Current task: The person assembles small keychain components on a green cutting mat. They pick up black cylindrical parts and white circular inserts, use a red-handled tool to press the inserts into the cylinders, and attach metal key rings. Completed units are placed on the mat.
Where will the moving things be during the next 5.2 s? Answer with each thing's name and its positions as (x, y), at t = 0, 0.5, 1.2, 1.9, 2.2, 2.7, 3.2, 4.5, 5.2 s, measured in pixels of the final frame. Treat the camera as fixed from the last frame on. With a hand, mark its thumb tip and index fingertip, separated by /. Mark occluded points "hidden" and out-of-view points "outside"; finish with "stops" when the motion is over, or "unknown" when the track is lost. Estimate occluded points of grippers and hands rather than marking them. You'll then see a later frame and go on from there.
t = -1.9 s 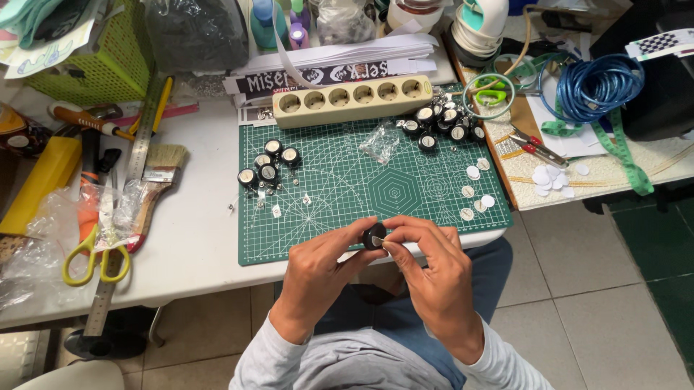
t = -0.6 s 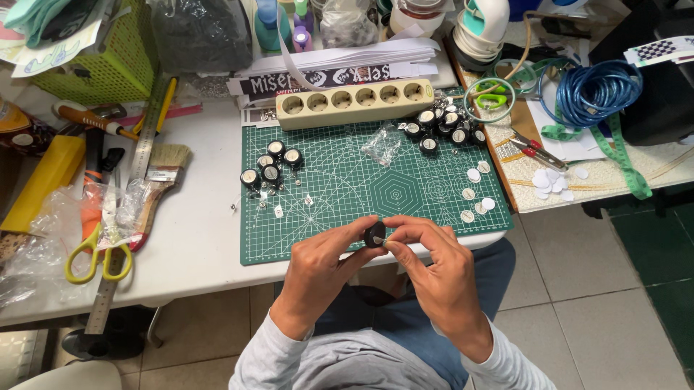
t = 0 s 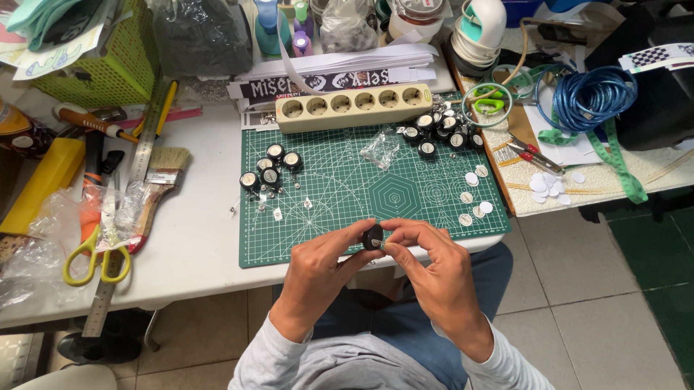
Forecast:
black round badge reel: (372, 237) (371, 234) (368, 232) (354, 241) (357, 243) (352, 244) (349, 241) (346, 235) (363, 226)
round white logo sticker: (377, 243) (381, 246) (415, 231) (404, 220) (399, 223) (389, 224) (387, 221) (389, 242) (391, 237)
left hand: (378, 252)/(371, 219) (378, 253)/(370, 219) (368, 247)/(366, 216) (365, 238)/(366, 231) (390, 239)/(386, 229) (384, 232)/(382, 229) (380, 227)/(377, 227) (371, 230)/(368, 225) (356, 233)/(359, 204)
right hand: (388, 248)/(391, 242) (390, 247)/(391, 240) (427, 230)/(420, 231) (432, 230)/(414, 222) (428, 231)/(408, 226) (417, 237)/(398, 223) (410, 243)/(396, 226) (400, 243)/(410, 215) (401, 237)/(413, 201)

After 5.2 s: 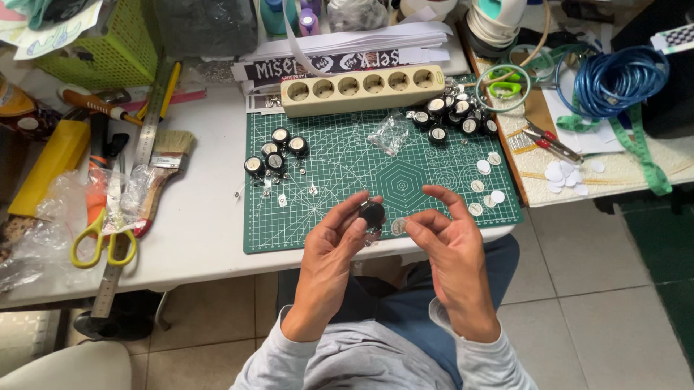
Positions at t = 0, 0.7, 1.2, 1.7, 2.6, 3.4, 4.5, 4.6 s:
black round badge reel: (371, 214) (381, 225) stops
round white logo sticker: (399, 226) (390, 231) (387, 232) stops
left hand: (363, 222)/(366, 192) (371, 227)/(377, 205) (365, 226)/(373, 206) (365, 228)/(373, 207) (372, 234)/(372, 208) stops
right hand: (410, 226)/(424, 189) (402, 232)/(423, 191) (400, 237)/(427, 194) (399, 233)/(426, 190) stops

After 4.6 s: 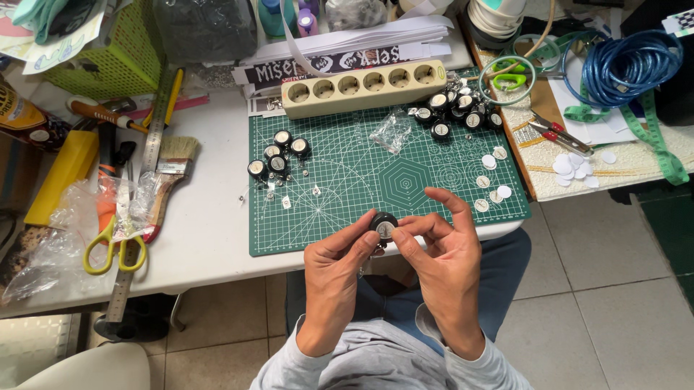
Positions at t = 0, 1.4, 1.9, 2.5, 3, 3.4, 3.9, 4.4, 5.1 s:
black round badge reel: (383, 225) (382, 226) (377, 227) (380, 227) (372, 224) (373, 219) (375, 218) (373, 220) (368, 184)
round white logo sticker: (385, 230) (384, 232) (377, 228) (380, 228) (372, 225) (373, 219) (375, 218) (373, 222) (368, 187)
left hand: (372, 236)/(373, 212) (378, 241)/(369, 215) (366, 233)/(365, 211) (364, 231)/(369, 212) (362, 222)/(365, 207) (363, 225)/(364, 201) (362, 227)/(365, 203) (367, 229)/(361, 204) (362, 195)/(358, 173)
right hand: (397, 234)/(428, 189) (394, 234)/(428, 191) (389, 232)/(385, 202) (391, 224)/(381, 206) (379, 225)/(372, 204) (387, 221)/(374, 200) (388, 216)/(374, 203) (375, 233)/(371, 201) (375, 184)/(366, 167)

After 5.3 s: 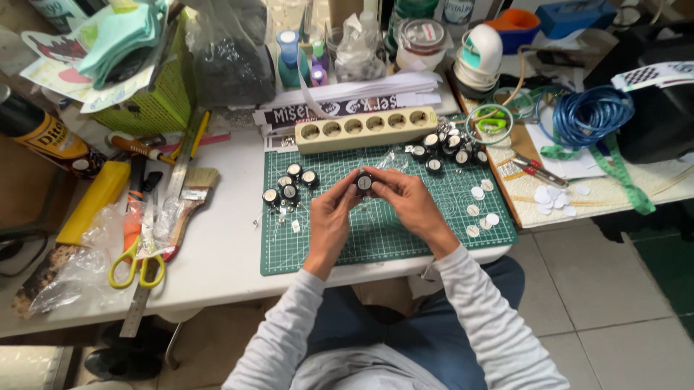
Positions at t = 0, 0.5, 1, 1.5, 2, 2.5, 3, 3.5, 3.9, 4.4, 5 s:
left hand: (356, 188)/(357, 168) (354, 182)/(348, 162) (361, 188)/(361, 174) (365, 190)/(364, 176) (357, 185)/(357, 175) (352, 185)/(354, 177) (349, 184)/(351, 169) (329, 172)/(336, 175) (325, 174)/(340, 176) (353, 186)/(354, 176) (349, 184)/(354, 183)
right hand: (373, 187)/(364, 167) (371, 175)/(364, 161) (363, 186)/(360, 169) (369, 173)/(361, 175) (366, 182)/(358, 172) (363, 189)/(355, 174) (368, 181)/(360, 165) (371, 179)/(364, 163) (370, 179)/(363, 164) (368, 179)/(360, 166) (361, 190)/(354, 177)

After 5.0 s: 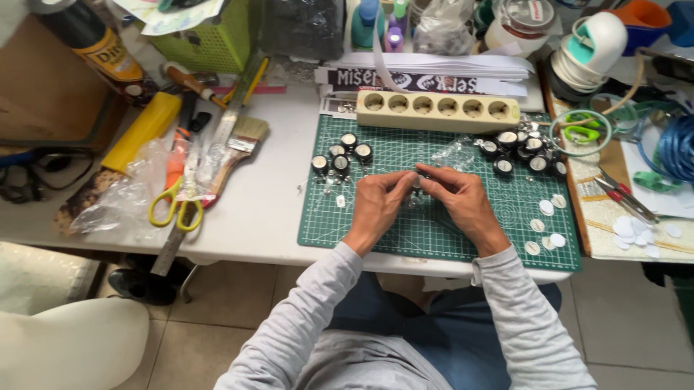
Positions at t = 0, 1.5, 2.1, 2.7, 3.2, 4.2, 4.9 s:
black round badge reel: (418, 180) (420, 162) (409, 157) (397, 147) (356, 178) (351, 140) (368, 152)
round white logo sticker: hidden (420, 162) (409, 157) (397, 147) (356, 178) (349, 137) (368, 149)
left hand: (413, 174)/(417, 173) (415, 179)/(413, 161) (406, 172)/(404, 156) (395, 160)/(390, 140) (354, 193)/(348, 172) (341, 243)/(344, 233) (339, 243)/(339, 236)
right hand: (423, 183)/(418, 166) (444, 174)/(432, 153) (433, 174)/(423, 168) (429, 178)/(417, 179) (419, 184)/(413, 162) (349, 134)/(344, 134) (400, 156)/(406, 147)

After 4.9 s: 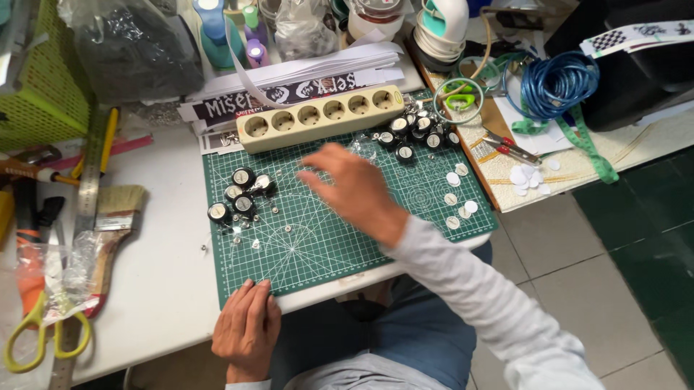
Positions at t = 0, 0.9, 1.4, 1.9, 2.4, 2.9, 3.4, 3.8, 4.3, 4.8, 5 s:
black round badge reel: (406, 154) (400, 194) (371, 255) (367, 261) (369, 269) (370, 273) (370, 278) (372, 283) (372, 280) stops
left hand: (267, 289)/(265, 280) (331, 267)/(331, 251) (354, 259)/(359, 239) (356, 274)/(350, 251) (362, 281)/(352, 258) (361, 284)/(352, 265) (363, 288)/(353, 273) (365, 294)/(358, 276) stops
right hand: (303, 177)/(307, 165) (396, 209)/(405, 181) (370, 278)/(372, 236) (370, 284)/(374, 247) (375, 290)/(380, 261) (375, 290)/(382, 263) (382, 287)/(384, 272) (382, 286)/(389, 275) (378, 284)/(391, 273) (377, 283)/(390, 277) (379, 283)/(391, 279)

